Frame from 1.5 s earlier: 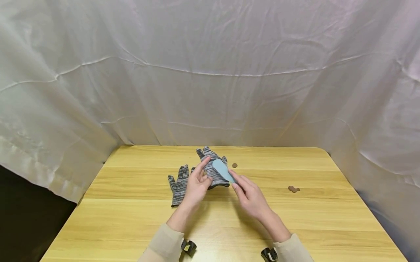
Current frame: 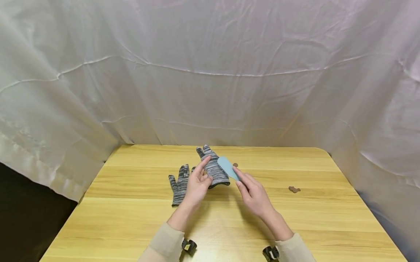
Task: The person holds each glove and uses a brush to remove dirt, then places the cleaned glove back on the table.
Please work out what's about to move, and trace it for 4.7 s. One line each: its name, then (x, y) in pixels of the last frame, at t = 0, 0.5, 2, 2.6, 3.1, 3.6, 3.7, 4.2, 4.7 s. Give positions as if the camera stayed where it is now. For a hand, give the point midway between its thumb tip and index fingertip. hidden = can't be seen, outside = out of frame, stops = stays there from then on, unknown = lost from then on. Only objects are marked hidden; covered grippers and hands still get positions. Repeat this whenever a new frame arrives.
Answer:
gray striped knit glove: (213, 168) (213, 167) (215, 168) (224, 173) (231, 178) (236, 181) (236, 181) (234, 184) (231, 191)
light blue brush: (232, 174) (235, 172) (237, 170) (242, 167) (247, 164) (250, 163) (251, 162) (251, 163) (252, 167)
left hand: (213, 167) (212, 167) (215, 167) (221, 169) (219, 169) (222, 172) stops
right hand: (237, 175) (239, 174) (232, 181) (238, 178) (243, 177) stops

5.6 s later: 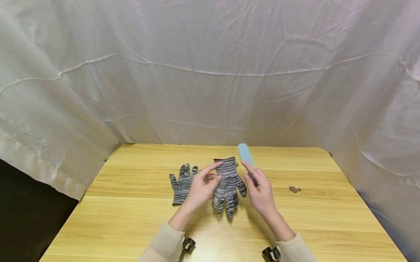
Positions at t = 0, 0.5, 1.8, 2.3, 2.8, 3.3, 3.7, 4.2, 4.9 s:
gray striped knit glove: (227, 185) (224, 181) (221, 179) stops
light blue brush: (249, 164) (239, 168) (229, 175) (231, 173) (237, 170) (236, 170) (231, 173) stops
left hand: (223, 170) (218, 167) stops
right hand: (245, 169) (238, 172) (229, 178) (232, 177) (238, 174) (237, 173) (232, 177) stops

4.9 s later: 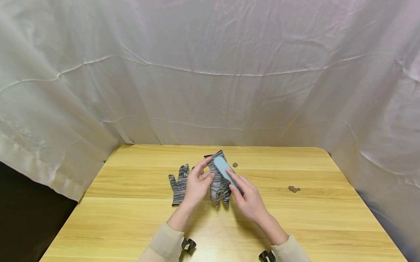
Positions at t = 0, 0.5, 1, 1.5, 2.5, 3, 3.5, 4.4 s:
light blue brush: (228, 175) (232, 172) (240, 169) (232, 172) (228, 175) (231, 173) (233, 173) (246, 166)
right hand: (230, 179) (234, 176) (240, 172) (233, 176) (229, 179) (233, 177) (234, 176) (246, 168)

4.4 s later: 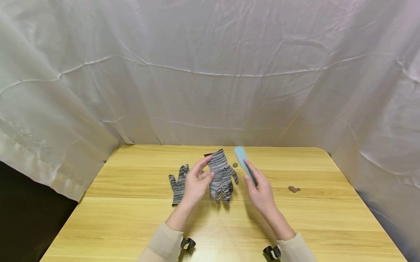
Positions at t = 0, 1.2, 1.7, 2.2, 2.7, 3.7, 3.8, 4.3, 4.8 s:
gray striped knit glove: (220, 176) (229, 178) (232, 176) (225, 182) (212, 176) (156, 185) (155, 185) (149, 187) (148, 188)
light blue brush: (246, 166) (249, 164) (254, 162) (244, 167) (247, 167) (269, 190) (268, 192) (268, 199) (266, 200)
left hand: (214, 165) (221, 171) (223, 171) (225, 175) (212, 173) (155, 181) (155, 183) (147, 190) (146, 193)
right hand: (246, 168) (241, 176) (244, 175) (238, 181) (242, 181) (271, 189) (270, 190) (270, 194) (265, 193)

